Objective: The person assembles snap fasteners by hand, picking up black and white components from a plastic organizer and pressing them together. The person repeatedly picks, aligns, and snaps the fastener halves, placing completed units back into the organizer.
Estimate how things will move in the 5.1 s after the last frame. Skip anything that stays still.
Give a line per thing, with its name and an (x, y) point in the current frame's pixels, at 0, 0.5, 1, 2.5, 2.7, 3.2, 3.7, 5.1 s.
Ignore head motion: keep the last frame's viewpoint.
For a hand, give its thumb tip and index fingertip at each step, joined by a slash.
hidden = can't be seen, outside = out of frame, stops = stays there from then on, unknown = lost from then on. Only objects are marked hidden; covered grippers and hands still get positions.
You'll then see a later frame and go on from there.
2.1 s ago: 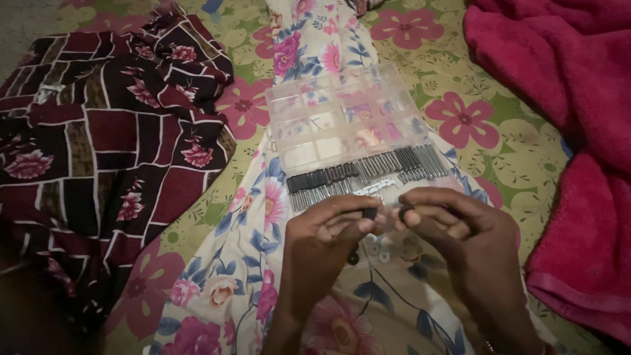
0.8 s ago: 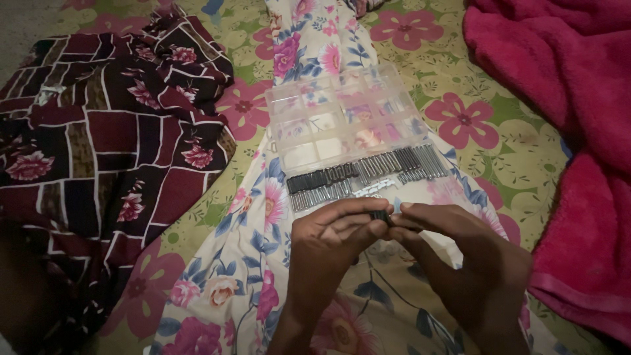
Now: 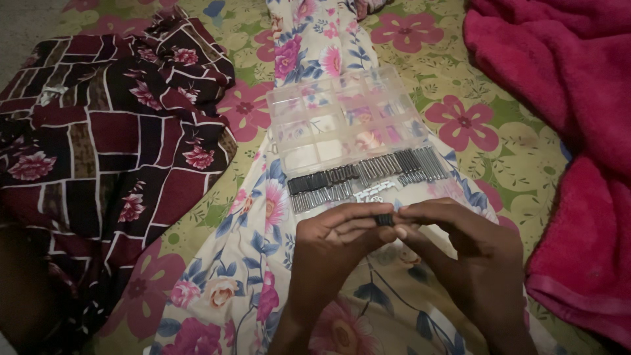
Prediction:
stack of black washers: (385, 220) (385, 226) (384, 228) (414, 205) (413, 208) (418, 204) (419, 201) (389, 231)
left hand: (387, 234)/(387, 207) (382, 235)/(386, 220) (385, 242)/(386, 219) (330, 243)/(327, 221) (330, 249)/(329, 225) (327, 250)/(329, 233) (336, 257)/(333, 246) (380, 240)/(386, 230)
right hand: (404, 237)/(403, 211) (402, 252)/(394, 217) (396, 252)/(389, 221) (415, 219)/(413, 193) (416, 227)/(413, 199) (422, 223)/(417, 194) (422, 220)/(417, 192) (396, 249)/(389, 221)

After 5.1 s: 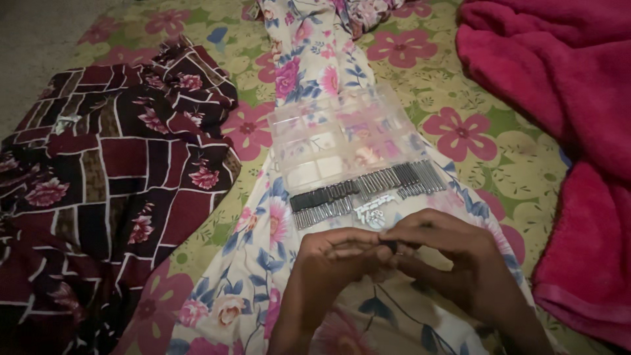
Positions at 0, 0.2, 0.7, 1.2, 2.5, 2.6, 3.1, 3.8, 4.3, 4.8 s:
stack of black washers: (388, 245) (388, 246) (353, 230) (307, 219) (386, 253) (390, 254) (418, 220) (398, 220) stops
left hand: (379, 254)/(386, 243) (380, 253)/(387, 247) (349, 242)/(354, 224) (304, 232)/(305, 210) (372, 256)/(380, 254) (377, 263)/(386, 257) (309, 226)/(324, 232) stops
right hand: (395, 262)/(388, 235) (397, 263)/(388, 235) (418, 242)/(411, 223) (378, 264)/(373, 246) (384, 273)/(382, 249) (390, 275)/(390, 251) (413, 234)/(417, 218) (395, 234)/(402, 218) (396, 233)/(401, 215) (391, 233)/(401, 214)

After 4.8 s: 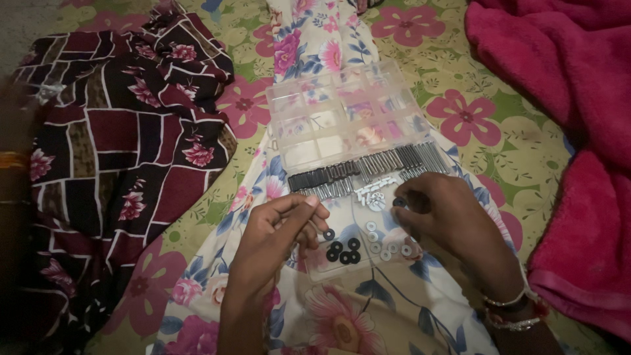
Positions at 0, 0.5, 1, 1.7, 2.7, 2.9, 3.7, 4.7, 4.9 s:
stack of black washers: (399, 202) (399, 202) (397, 202) (390, 195) stops
left hand: (311, 205)/(324, 215) (305, 201)/(319, 213) (307, 203)/(319, 215) (308, 204)/(318, 213) (310, 205)/(320, 213) (307, 205)/(318, 212) (306, 203)/(318, 207) (333, 259)/(332, 238) (334, 259)/(339, 236)
right hand: (393, 214)/(404, 196) (412, 225)/(410, 211) (408, 219)/(407, 214) (404, 211)/(400, 205) (399, 210)/(392, 203) (406, 208)/(400, 205) (404, 208)/(398, 204) (406, 216)/(403, 205) (407, 216)/(404, 205)

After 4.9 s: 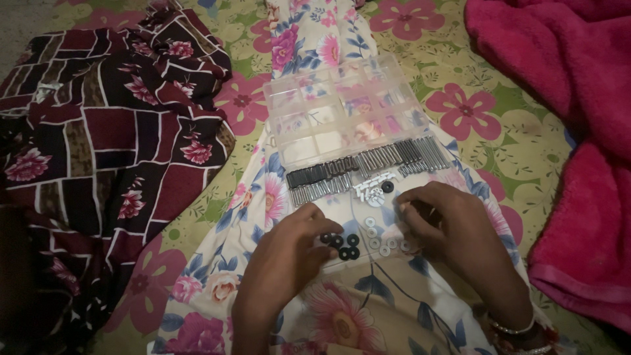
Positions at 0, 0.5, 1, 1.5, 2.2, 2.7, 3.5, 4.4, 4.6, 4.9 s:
small bunch of black washers: (331, 241) (328, 239) (327, 231) (326, 235) (369, 225) (382, 216) (383, 216) (420, 241) (426, 245) (427, 216)
left hand: (334, 256)/(338, 232) (335, 253)/(329, 245) (326, 240)/(324, 224) (325, 240)/(322, 230) (362, 230)/(365, 214) (373, 222)/(379, 202) (384, 227)/(383, 205) (411, 238)/(422, 235) (414, 243)/(425, 250) (384, 208)/(399, 216)
right hand: (406, 211)/(403, 201) (405, 214)/(402, 203) (400, 213)/(399, 207) (402, 213)/(400, 208) (386, 235)/(376, 220) (396, 229)/(389, 209) (403, 231)/(393, 218) (427, 262)/(417, 229) (424, 270)/(419, 238) (430, 236)/(436, 207)

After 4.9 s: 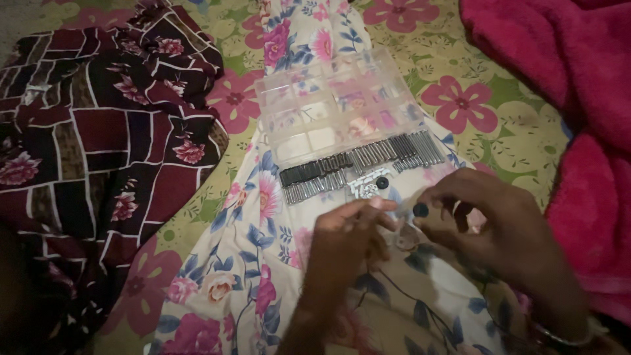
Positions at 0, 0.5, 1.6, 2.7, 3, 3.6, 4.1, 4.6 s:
small bunch of black washers: (421, 210) (400, 193) (391, 191) stops
left hand: (377, 202)/(393, 211) (329, 185)/(350, 196) (313, 183)/(335, 191) stops
right hand: (425, 230)/(430, 200) (396, 206)/(407, 196) (394, 206)/(401, 193) (385, 208)/(396, 191) (387, 204)/(396, 187) (395, 211)/(398, 197) (394, 207)/(400, 191) (392, 206)/(397, 190)

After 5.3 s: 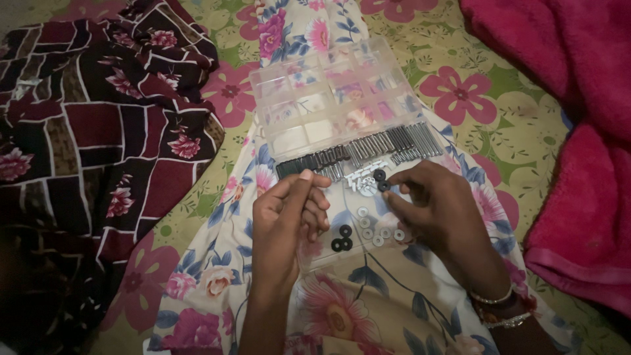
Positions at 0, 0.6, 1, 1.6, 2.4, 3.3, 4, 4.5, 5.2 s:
small bunch of black washers: (343, 240) (343, 240) (343, 240) (343, 240) (344, 239) (365, 205) (374, 205) (382, 204) (386, 211)
left hand: (305, 176)/(326, 184) (306, 177)/(326, 184) (287, 173)/(309, 179) (332, 245)/(338, 219) (348, 246)/(347, 232) (371, 212)/(370, 200) (369, 210)/(373, 202) (368, 211)/(377, 201) (375, 219)/(388, 217)
right hand: (388, 201)/(393, 186) (389, 200)/(394, 184) (390, 199)/(394, 183) (392, 202)/(394, 184) (393, 201)/(395, 183) (370, 232)/(369, 198) (376, 222)/(374, 195) (391, 217)/(387, 188) (391, 226)/(385, 200)

